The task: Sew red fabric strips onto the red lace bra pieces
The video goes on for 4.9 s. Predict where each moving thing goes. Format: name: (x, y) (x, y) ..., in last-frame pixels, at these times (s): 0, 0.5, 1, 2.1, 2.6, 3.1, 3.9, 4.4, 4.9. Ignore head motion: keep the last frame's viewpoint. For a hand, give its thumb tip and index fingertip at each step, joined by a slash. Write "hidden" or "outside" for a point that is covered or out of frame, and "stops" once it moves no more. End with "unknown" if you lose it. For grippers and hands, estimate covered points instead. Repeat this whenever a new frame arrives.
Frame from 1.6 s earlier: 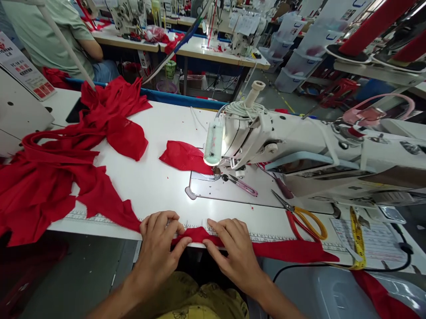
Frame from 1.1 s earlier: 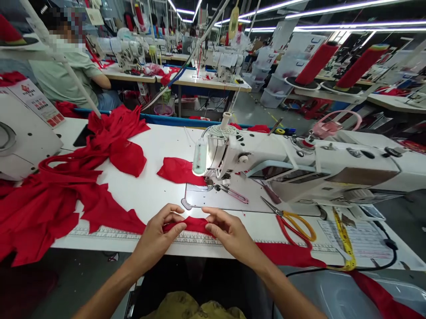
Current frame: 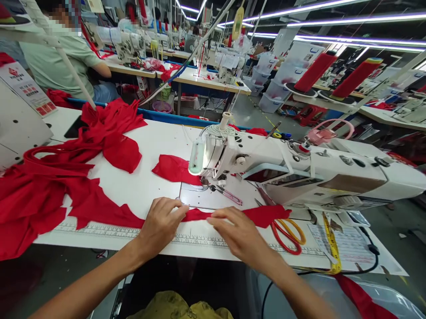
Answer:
long red fabric strip: (196, 214) (194, 203) stops
left hand: (178, 212)/(189, 210) (178, 198)/(189, 201) (185, 198)/(191, 199) (184, 208)/(187, 196) (184, 205)/(186, 197) (184, 206)/(185, 198) (184, 206)/(187, 197) (183, 206)/(186, 196) (150, 227)/(161, 218)
right hand: (223, 223)/(209, 219) (207, 204)/(200, 200) (204, 200)/(197, 200) (208, 211)/(199, 198) (209, 212)/(200, 199) (209, 213)/(199, 198) (209, 212)/(199, 199) (208, 213)/(199, 199) (227, 217)/(218, 211)

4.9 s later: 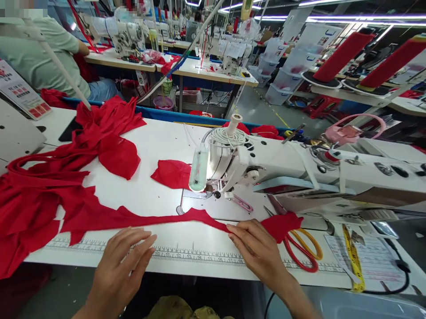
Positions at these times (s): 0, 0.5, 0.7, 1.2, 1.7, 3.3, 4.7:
long red fabric strip: (196, 215) (198, 216) (198, 217) (197, 215) (196, 216) (195, 202) (203, 199)
left hand: (148, 246)/(159, 237) (183, 212)/(190, 212) (190, 209)/(195, 210) (187, 220)/(192, 211) (183, 221)/(191, 209) unknown
right hand: (234, 232)/(224, 226) (218, 215)/(210, 216) (211, 214)/(204, 213) (213, 227)/(202, 211) (212, 226)/(200, 210) (210, 209)/(202, 201) (215, 204)/(204, 194)

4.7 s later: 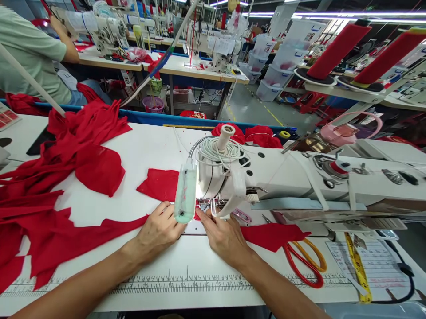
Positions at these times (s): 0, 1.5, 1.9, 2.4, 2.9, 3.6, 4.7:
left hand: (177, 214)/(189, 213) (170, 217)/(183, 218) (176, 215)/(181, 216) (175, 214)/(184, 214) (169, 216)/(178, 220) stops

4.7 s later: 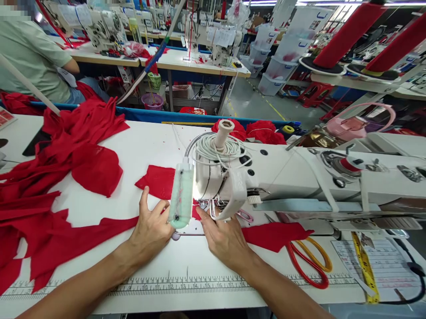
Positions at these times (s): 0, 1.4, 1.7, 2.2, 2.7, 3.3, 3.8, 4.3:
long red fabric strip: (195, 213) (195, 213) (195, 214) (191, 213) (189, 212) (196, 216) (196, 217) (255, 233)
small red fabric piece: (158, 181) (158, 181) (158, 181) (158, 181) (154, 192) (149, 205) (147, 208) (145, 208)
left hand: (174, 216)/(178, 220) (172, 214)/(176, 221) (171, 214)/(177, 221) (180, 203)/(187, 202) unknown
right hand: (207, 219)/(198, 206) (205, 219)/(197, 206) (206, 219)/(197, 207) (206, 220)/(197, 208) (208, 219)/(197, 210) (207, 219)/(199, 213) (208, 219)/(201, 219) (208, 217)/(208, 227)

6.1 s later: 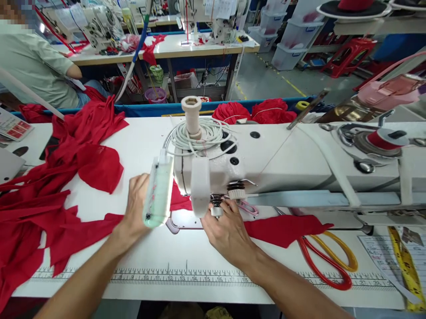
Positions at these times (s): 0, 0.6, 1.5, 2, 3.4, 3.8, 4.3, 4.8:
long red fabric strip: (185, 204) (195, 208) (196, 210) (195, 208) (194, 206) (194, 206) (194, 206) (187, 203)
right hand: (210, 213)/(205, 220) (202, 215)/(196, 202) (202, 213)/(195, 200) (201, 213)/(195, 200) (197, 215)/(195, 201) (198, 215)/(194, 201) (199, 215)/(195, 201) (200, 213)/(196, 204)

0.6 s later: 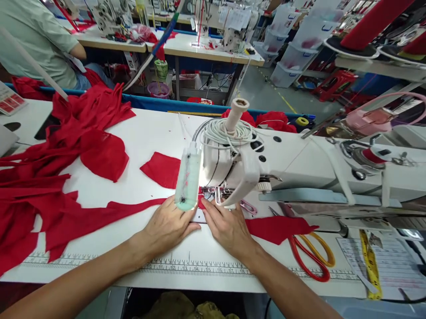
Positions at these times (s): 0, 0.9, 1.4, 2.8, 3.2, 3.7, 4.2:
long red fabric strip: (200, 203) (201, 205) (200, 203) (199, 201) (199, 201) (199, 201) (193, 197)
left hand: (201, 226)/(196, 210) (197, 221)/(195, 208) stops

